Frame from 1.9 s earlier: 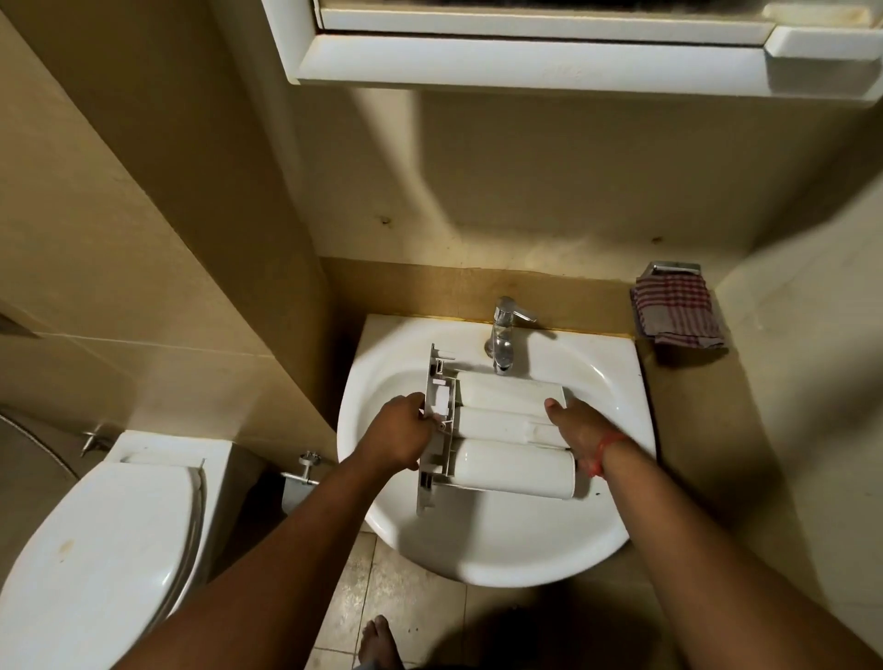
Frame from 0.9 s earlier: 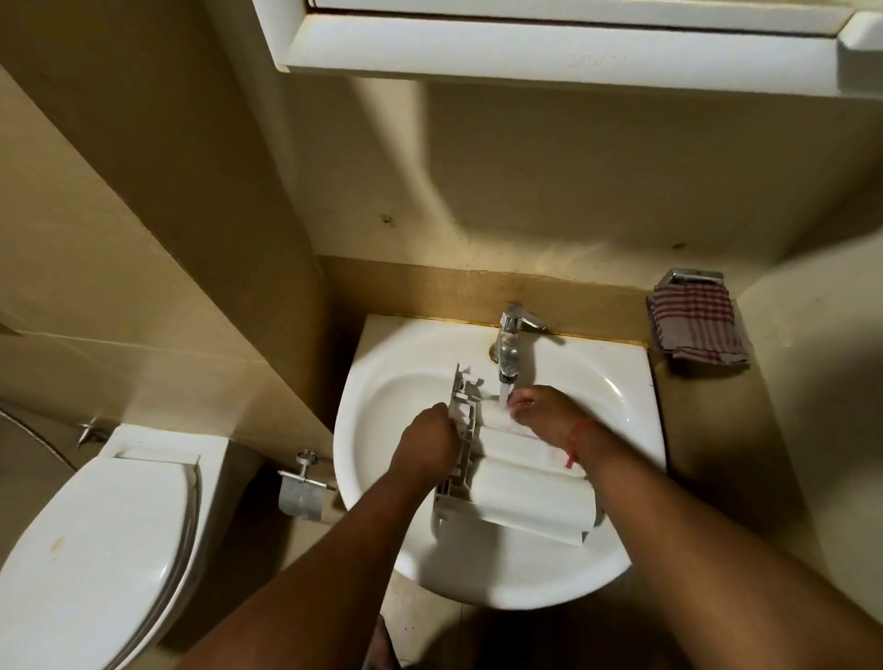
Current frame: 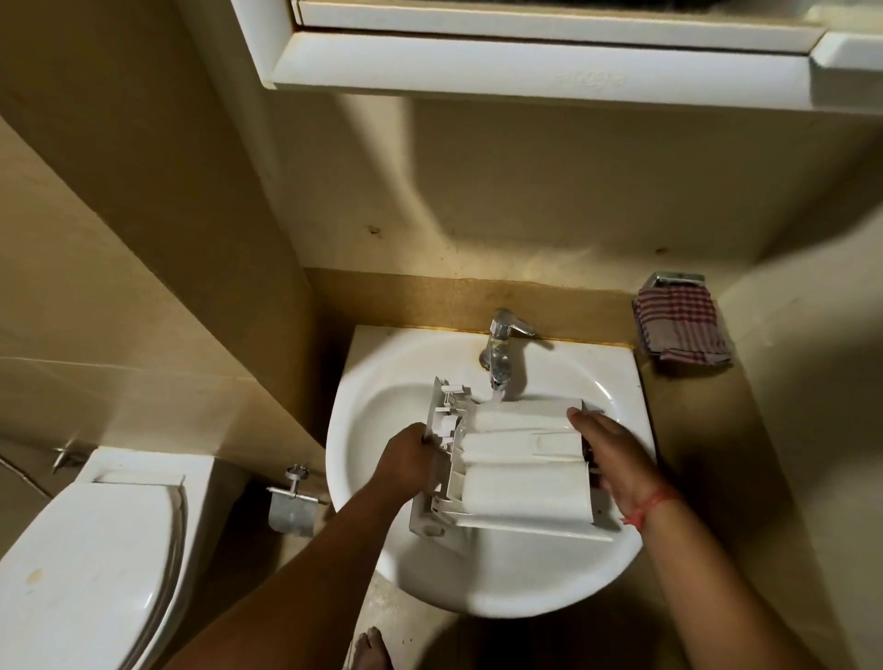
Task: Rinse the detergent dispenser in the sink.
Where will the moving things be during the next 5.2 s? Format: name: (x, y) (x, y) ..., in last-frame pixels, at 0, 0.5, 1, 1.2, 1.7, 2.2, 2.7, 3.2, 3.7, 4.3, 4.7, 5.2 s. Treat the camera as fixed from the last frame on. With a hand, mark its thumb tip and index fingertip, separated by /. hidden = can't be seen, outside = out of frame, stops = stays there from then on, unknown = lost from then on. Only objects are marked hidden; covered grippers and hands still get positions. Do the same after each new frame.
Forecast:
white detergent dispenser drawer: (513, 463) (518, 465) (522, 474) (516, 470) (455, 437) (422, 451) (457, 439) (494, 454) (490, 456) (471, 464) (495, 468) (497, 485)
left hand: (423, 444)/(434, 453) (437, 454)/(455, 455) (487, 437)/(494, 442) (451, 429)/(463, 440) (388, 429)/(399, 444) (335, 420)/(341, 436) (375, 430)/(387, 443) (394, 459)/(402, 470) (383, 464)/(393, 451) (417, 439)/(411, 421) (386, 447)/(427, 433) (423, 471)/(434, 439)
right hand: (563, 410)/(558, 420) (547, 422)/(591, 441) (524, 434)/(568, 425) (528, 448)/(556, 424) (476, 423)/(467, 378) (466, 448)/(431, 407) (524, 461)/(483, 438) (582, 509)/(539, 494) (535, 467)/(536, 442) (528, 487)/(529, 436) (583, 461)/(573, 456) (531, 456)/(530, 434)

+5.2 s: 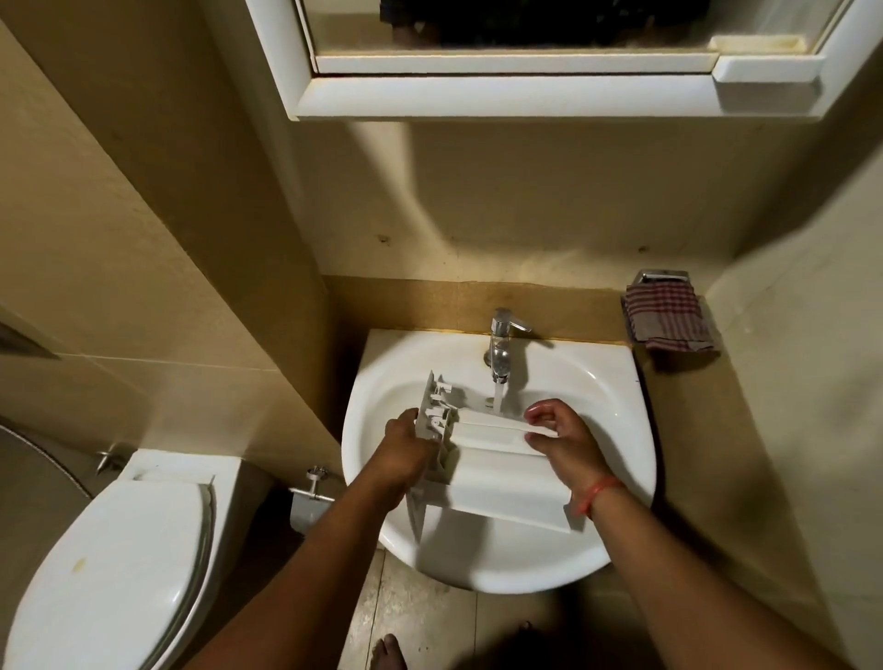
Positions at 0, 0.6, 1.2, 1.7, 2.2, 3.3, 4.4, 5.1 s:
left hand: (427, 452)/(438, 424) (423, 449)/(433, 413) (427, 453)/(438, 410) (435, 454)/(442, 410) (433, 454)/(442, 411) (433, 454)/(439, 412) (430, 453)/(440, 414) (403, 464)/(410, 418)
right hand: (530, 442)/(528, 420) (488, 402)/(480, 393) (473, 425)/(470, 404) (513, 435)/(512, 411) (495, 444)/(471, 429) (515, 426)/(502, 418) (543, 520)/(518, 467) (519, 350)/(512, 322)

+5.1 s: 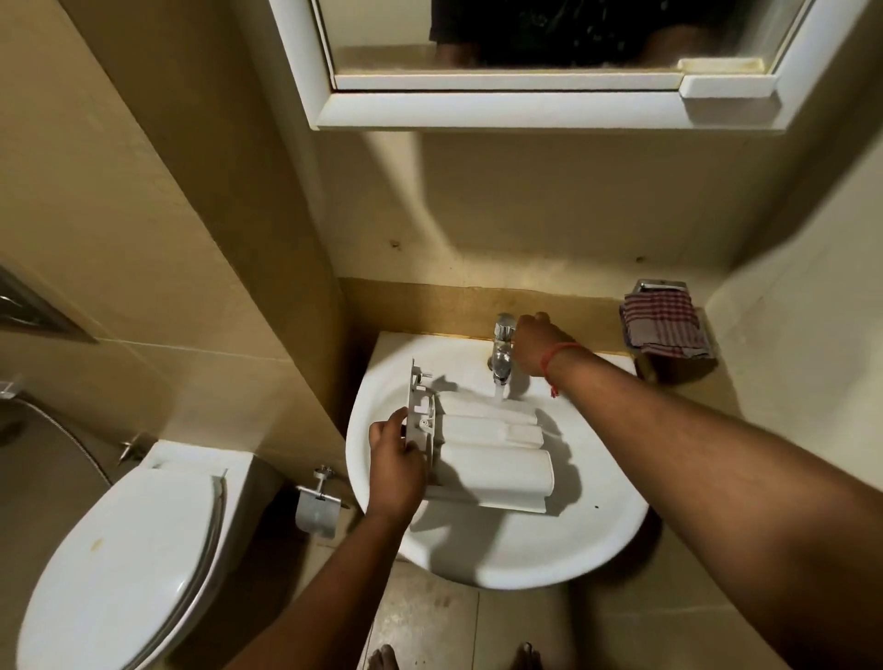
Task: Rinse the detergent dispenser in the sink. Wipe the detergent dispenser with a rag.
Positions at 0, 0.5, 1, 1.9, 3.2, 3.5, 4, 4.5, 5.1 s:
white detergent dispenser drawer: (481, 448) (473, 455) (489, 409) (468, 359) (493, 370) (493, 363) (491, 367) (485, 373) (487, 393)
red checkered rag: (664, 322) (664, 322) (664, 322) (664, 322) (664, 322) (664, 322) (664, 322) (667, 306) (647, 312)
left hand: (401, 453)/(411, 410) (400, 446)/(416, 395) (438, 415)/(488, 383) (396, 339)/(393, 316) (418, 353)/(409, 329) (416, 347)/(404, 322) (417, 352)/(406, 330) (412, 358)/(400, 347) (404, 389)/(395, 376)
right hand: (518, 352)/(514, 326) (507, 359)/(506, 368) (531, 342)/(522, 341) (545, 352)/(545, 346) (565, 337)/(565, 338) (566, 336)/(567, 333) (563, 345)/(565, 343) (611, 299)/(613, 334) (657, 301)/(669, 302)

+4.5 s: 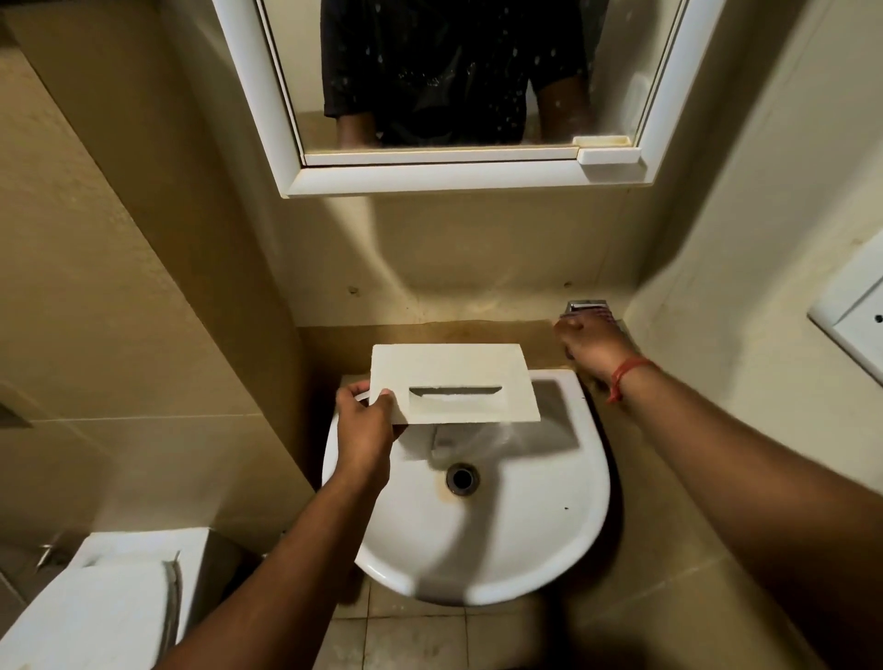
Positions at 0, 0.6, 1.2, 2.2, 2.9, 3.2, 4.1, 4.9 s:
white detergent dispenser drawer: (454, 397) (459, 413) (148, 603) hidden hidden hidden hidden hidden
red checkered rag: (593, 321) (579, 328) (342, 414) hidden hidden hidden hidden hidden
left hand: (386, 391)/(373, 383) (383, 420)/(373, 410) outside unknown
right hand: (550, 318)/(556, 348) (585, 316)/(594, 317) (312, 439)/(299, 417) unknown

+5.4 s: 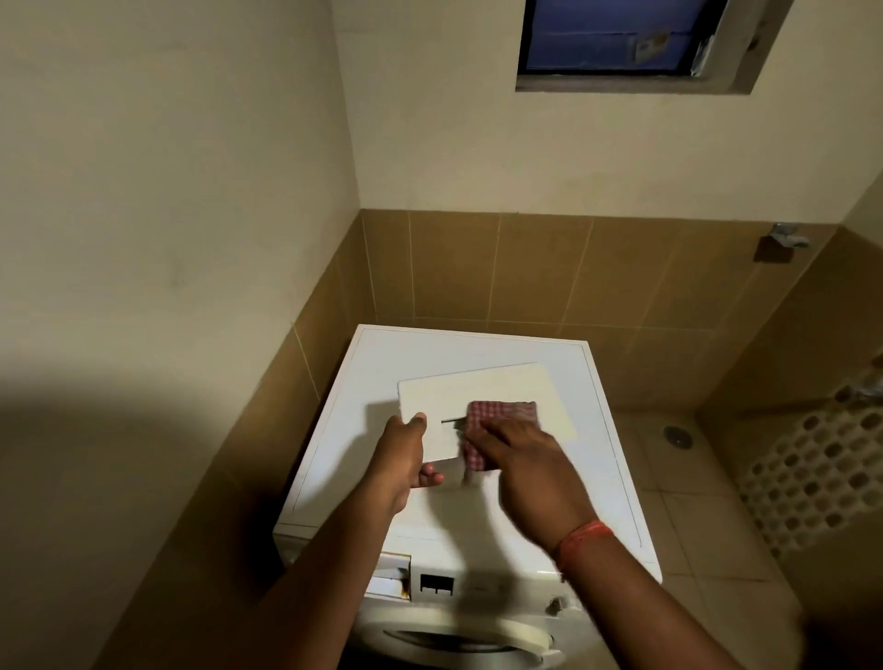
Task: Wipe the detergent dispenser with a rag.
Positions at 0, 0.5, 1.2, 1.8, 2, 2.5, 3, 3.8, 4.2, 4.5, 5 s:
white detergent dispenser drawer: (466, 414) (469, 414) (466, 421) (459, 425) (468, 422) (471, 429) (466, 421) (469, 423) (491, 412) (477, 421) (478, 422)
red checkered rag: (497, 426) (493, 429) (505, 391) (481, 374) (511, 366) (480, 383) (447, 390) (453, 383) (401, 396) (510, 380) (520, 377)
right hand: (517, 467)/(474, 434) (519, 467)/(469, 431) (521, 418)/(486, 386) (466, 408)/(471, 395) (503, 396)/(495, 388) (490, 372)/(470, 355) (447, 399)/(452, 384) (454, 375)/(449, 367) (408, 402)/(400, 379) (510, 373)/(513, 366) (526, 377)/(525, 375)

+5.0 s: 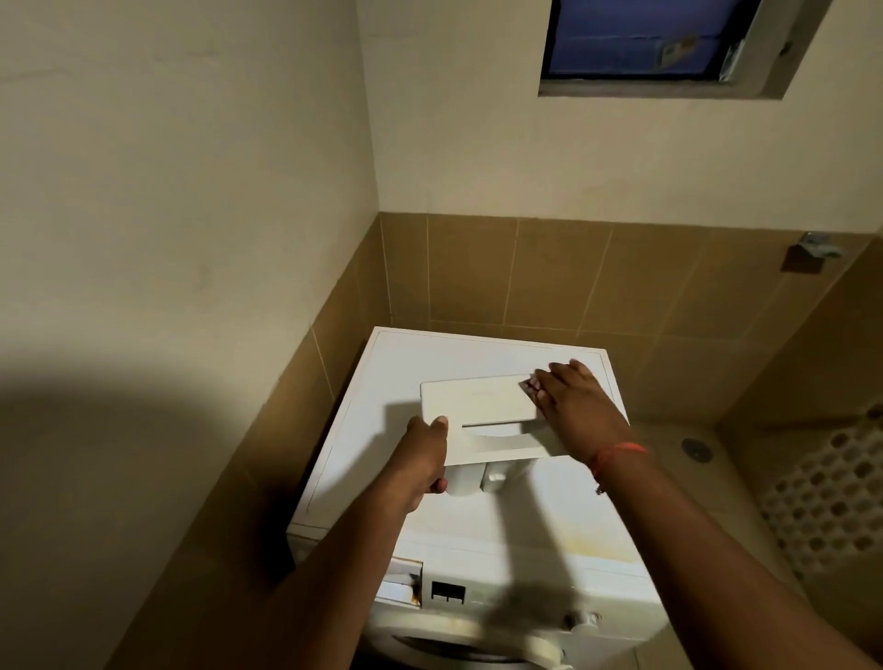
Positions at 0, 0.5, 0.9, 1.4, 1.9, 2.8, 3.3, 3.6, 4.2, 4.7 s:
white detergent dispenser drawer: (494, 430) (507, 421) (505, 419) (504, 423) (507, 416) (502, 414) (499, 411) (501, 407) stops
red checkered rag: (538, 385) (478, 449) (494, 443) (517, 437) (486, 449) (513, 438) (519, 437) (493, 458) (482, 433) (486, 449)
left hand: (438, 417)/(439, 426) (439, 416)/(438, 426) (442, 420)/(440, 430) (448, 422)/(446, 431) (455, 430)/(468, 448) (472, 393)/(447, 393) (471, 392)/(444, 390) stops
right hand: (544, 385)/(543, 383) (486, 461)/(480, 438) (503, 455)/(500, 439) (519, 453)/(527, 452) (517, 456)/(483, 435) (554, 467)/(515, 419) (561, 472)/(517, 425) (540, 482)/(489, 446) (479, 471)/(480, 429) (500, 470)/(477, 450)

